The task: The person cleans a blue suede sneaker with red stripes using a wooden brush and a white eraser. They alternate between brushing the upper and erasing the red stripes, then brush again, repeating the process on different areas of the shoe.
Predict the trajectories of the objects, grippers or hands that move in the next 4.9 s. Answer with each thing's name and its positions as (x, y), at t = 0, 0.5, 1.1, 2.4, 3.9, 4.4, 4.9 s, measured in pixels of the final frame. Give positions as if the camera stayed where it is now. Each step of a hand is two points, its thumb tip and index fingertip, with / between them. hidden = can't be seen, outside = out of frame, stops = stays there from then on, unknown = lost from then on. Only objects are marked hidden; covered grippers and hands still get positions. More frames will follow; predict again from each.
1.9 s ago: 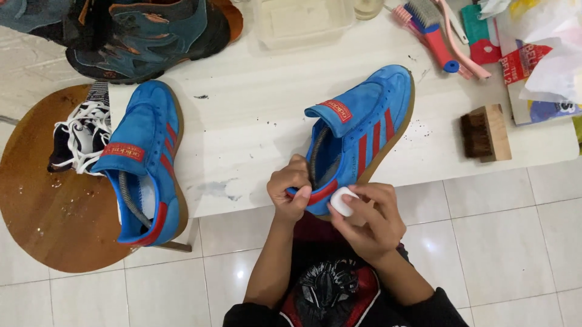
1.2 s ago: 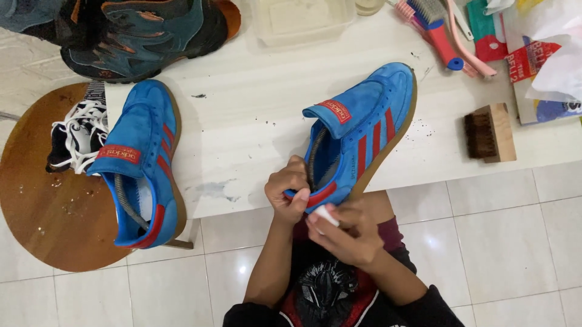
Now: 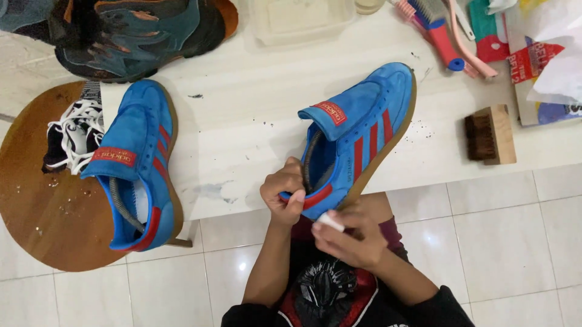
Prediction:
white eraser: (330, 223) (359, 200) (344, 209) (322, 215) (330, 221) (349, 199) (332, 212)
right hand: (317, 228)/(319, 225) (340, 200)/(348, 198) (318, 229)/(324, 221) (302, 230)/(302, 224) (318, 232)/(320, 229) (336, 205)/(343, 200) (325, 222)/(326, 217)

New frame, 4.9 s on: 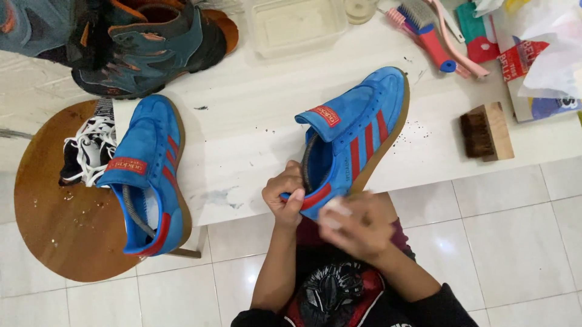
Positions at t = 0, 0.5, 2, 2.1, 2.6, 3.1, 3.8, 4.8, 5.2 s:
white eraser: (336, 212) (324, 211) (358, 197) (337, 217) (346, 206) (325, 220) (312, 223) (345, 202) (343, 196)
right hand: (329, 222)/(330, 216) (315, 215)/(318, 211) (342, 197)/(348, 192) (317, 231)/(319, 223) (331, 215)/(348, 204) (311, 231)/(312, 227) (297, 233)/(295, 227) (335, 206)/(338, 201) (332, 201)/(334, 194)

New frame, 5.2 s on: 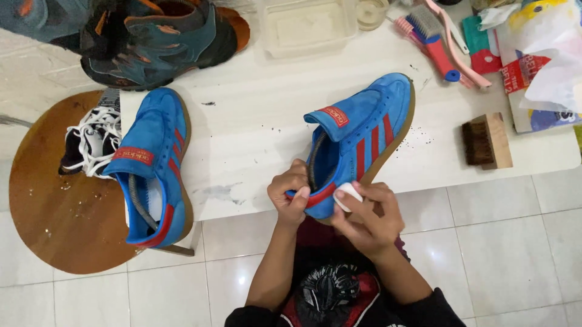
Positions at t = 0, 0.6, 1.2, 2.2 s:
white eraser: (347, 196) (356, 193) (359, 199) (350, 194)
right hand: (336, 201)/(339, 193) (342, 203)/(350, 193) (345, 209)/(353, 200) (336, 200)/(342, 194)

